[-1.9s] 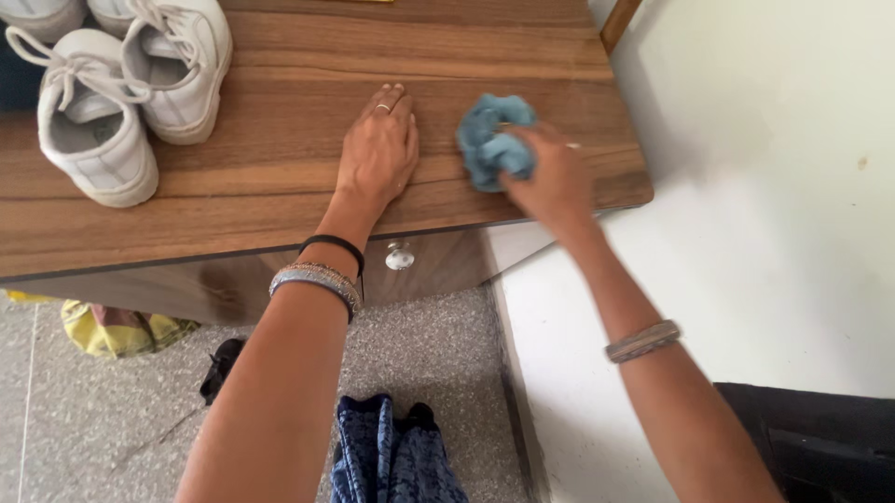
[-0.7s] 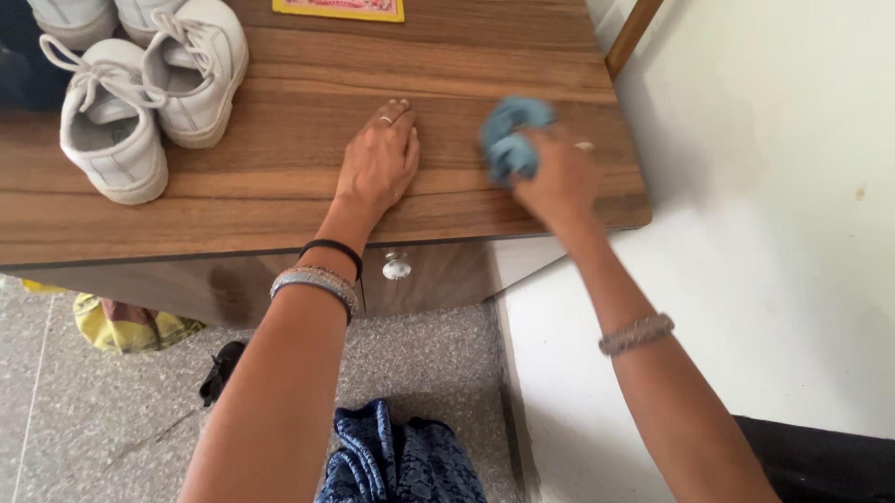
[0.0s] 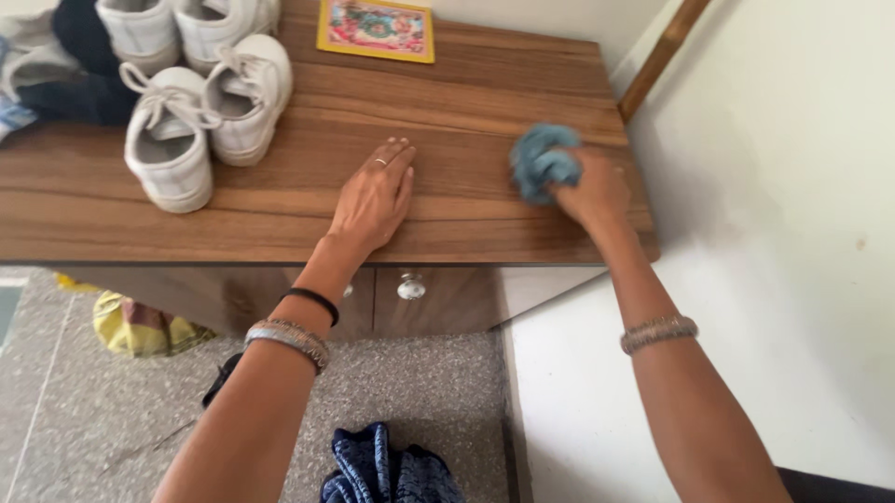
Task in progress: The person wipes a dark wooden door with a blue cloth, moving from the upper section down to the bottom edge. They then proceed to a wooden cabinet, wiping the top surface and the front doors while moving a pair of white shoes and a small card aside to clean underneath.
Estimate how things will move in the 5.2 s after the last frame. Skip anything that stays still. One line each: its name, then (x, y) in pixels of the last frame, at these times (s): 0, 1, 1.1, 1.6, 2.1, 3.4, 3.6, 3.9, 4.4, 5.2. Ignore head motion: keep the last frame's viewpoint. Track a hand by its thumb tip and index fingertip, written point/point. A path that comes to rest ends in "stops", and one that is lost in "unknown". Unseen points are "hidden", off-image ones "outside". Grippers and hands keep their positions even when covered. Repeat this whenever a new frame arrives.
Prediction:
blue cloth: (545, 162) (439, 157) (401, 212) (456, 230) (544, 205) (503, 183) (460, 202) (490, 174) (474, 201) (449, 212)
left hand: (408, 169)/(409, 147) (370, 162)/(372, 135) (365, 157)/(371, 132) (404, 228)/(415, 197) (454, 277)/(464, 246) (437, 202)/(452, 190) (438, 190)/(450, 176) (442, 194)/(455, 180) (449, 208)/(457, 195) (434, 205)/(452, 189)
right hand: (539, 187)/(544, 158) (445, 191)/(436, 156) (431, 245)/(405, 209) (472, 261)/(464, 220) (536, 229)/(556, 198) (497, 189)/(500, 186) (465, 202)/(456, 202) (490, 183)/(488, 176) (477, 204)/(466, 203) (450, 212)/(440, 214)

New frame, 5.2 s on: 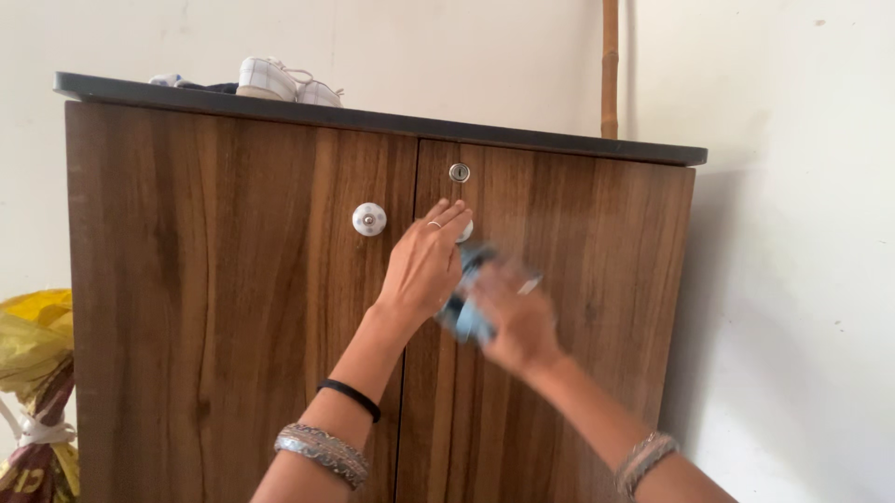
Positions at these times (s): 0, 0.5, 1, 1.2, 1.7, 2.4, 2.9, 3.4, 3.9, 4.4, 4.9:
blue cloth: (471, 298) (431, 328) (434, 283) (441, 355) (481, 358) (505, 326) (514, 365) (542, 349) (599, 303) (604, 309) (573, 373)
left hand: (447, 235)/(465, 207) (388, 258)/(401, 212) (381, 275)/(388, 228) (396, 288)/(409, 242) (433, 313)/(449, 269) (445, 327)/(449, 278) (445, 324)/(443, 279) (445, 330)/(442, 286) stops
right hand: (474, 312)/(459, 289) (433, 351)/(416, 312) (437, 312)/(431, 278) (429, 368)/(412, 341) (487, 373)/(467, 350) (528, 361)/(506, 320) (526, 386)/(497, 368) (566, 368)/(537, 339) (602, 332)/(595, 294) (603, 341)/(600, 304) (594, 397)/(570, 367)

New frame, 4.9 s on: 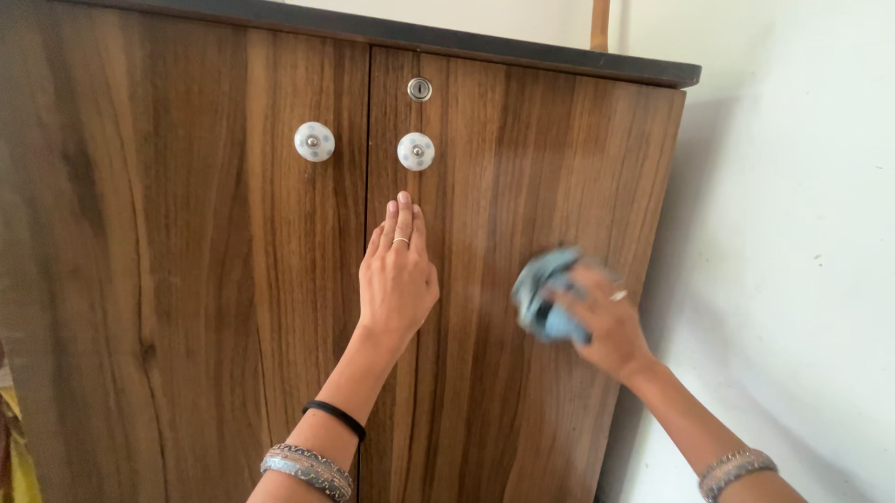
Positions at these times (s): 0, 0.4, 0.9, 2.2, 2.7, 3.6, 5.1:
blue cloth: (552, 295) (514, 312) (474, 335) (434, 345) (433, 341) (477, 361) (568, 383)
left hand: (414, 255)/(409, 204) (417, 257)/(410, 204) (410, 282)/(415, 228) (376, 356)/(374, 298) (373, 371)/(378, 313) (403, 398)/(415, 341) (499, 413)/(515, 364)
right hand: (572, 318)/(550, 288) (534, 339)/(504, 315) (482, 348)/(451, 338) (436, 365)/(398, 357) (449, 366)/(427, 340) (499, 390)/(477, 359) (575, 421)/(562, 376)

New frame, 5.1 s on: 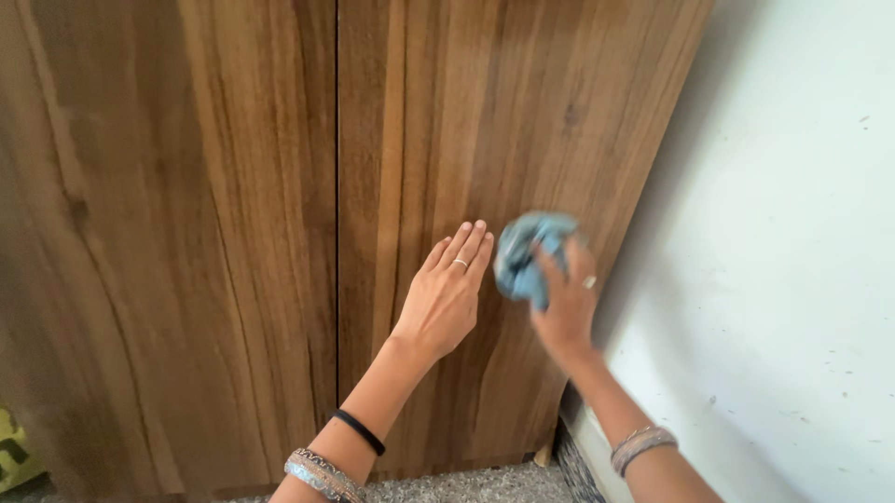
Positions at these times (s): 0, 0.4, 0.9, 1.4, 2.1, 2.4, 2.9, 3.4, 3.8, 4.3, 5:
blue cloth: (534, 257) (564, 245) (571, 267) (512, 326) (490, 275) (435, 348) (401, 316) (394, 285) (387, 306) (410, 325) (446, 395)
left hand: (464, 279)/(484, 232) (481, 286)/(503, 242) (485, 296)/(509, 249) (473, 308)/(491, 264) (384, 344)/(412, 289) (371, 341)/(401, 288) (324, 327)/(352, 273) (314, 322)/(339, 268) (315, 328)/(338, 274) (330, 344)/(358, 292) (382, 374)/(413, 327)
right hand: (536, 293)/(530, 249) (559, 283)/(567, 240) (557, 293)/(581, 259) (517, 348)/(517, 307) (489, 313)/(483, 274) (435, 363)/(406, 341) (406, 345)/(380, 318) (390, 320)/(370, 290) (389, 344)/(358, 313) (421, 354)/(396, 329) (460, 415)/(423, 405)

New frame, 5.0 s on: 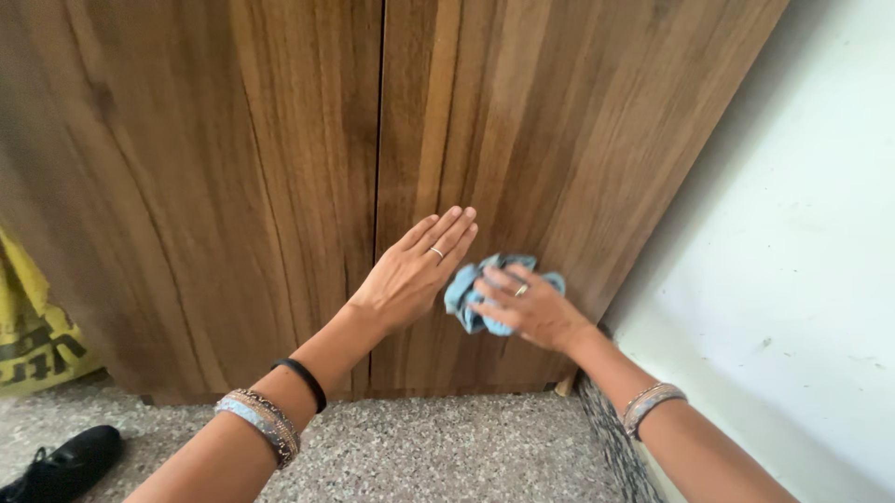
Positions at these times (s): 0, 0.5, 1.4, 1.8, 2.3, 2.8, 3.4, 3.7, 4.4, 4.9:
blue cloth: (492, 293) (548, 285) (597, 269) (594, 283) (568, 285) (535, 303) (481, 354) (459, 326) (436, 308) (426, 308)
left hand: (436, 267)/(470, 222) (485, 283)/(524, 242) (523, 300)/(562, 263) (525, 313)/(563, 276) (509, 316)/(541, 281) (481, 313)/(521, 275) (423, 318)/(457, 278) (392, 301)/(431, 260) (390, 300)/(423, 261) (393, 298)/(432, 259)
right hand: (504, 312)/(470, 300) (564, 297)/(525, 287) (609, 308)/(597, 273) (594, 316)/(587, 285) (563, 309)/(564, 284) (525, 330)/(524, 296) (486, 373)/(458, 356) (457, 352)/(442, 321) (433, 337)/(425, 304) (418, 333)/(416, 304)

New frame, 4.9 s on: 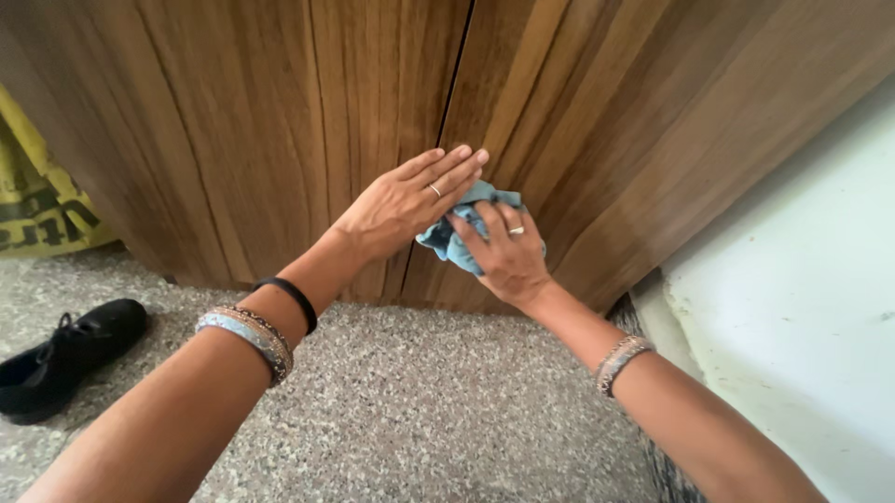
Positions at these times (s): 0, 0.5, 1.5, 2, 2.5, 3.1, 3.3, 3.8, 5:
blue cloth: (468, 225) (469, 238) (506, 244) (524, 236) (551, 236) (549, 299) (583, 253) (588, 258) (591, 292)
left hand: (433, 210)/(483, 170) (429, 217)/(480, 181) (442, 230)/(496, 203) (445, 232)/(497, 202) (494, 238)/(539, 206) (510, 260)/(562, 237) (516, 262)/(567, 237) (529, 273)/(575, 245) (531, 287)/(585, 270)
right hand: (456, 251)/(459, 220) (454, 258)/(442, 229) (476, 268)/(474, 235) (511, 256)/(499, 230) (537, 256)/(525, 232) (548, 314)/(518, 302) (571, 270)/(556, 252) (573, 277)/(567, 257) (605, 315)/(559, 294)

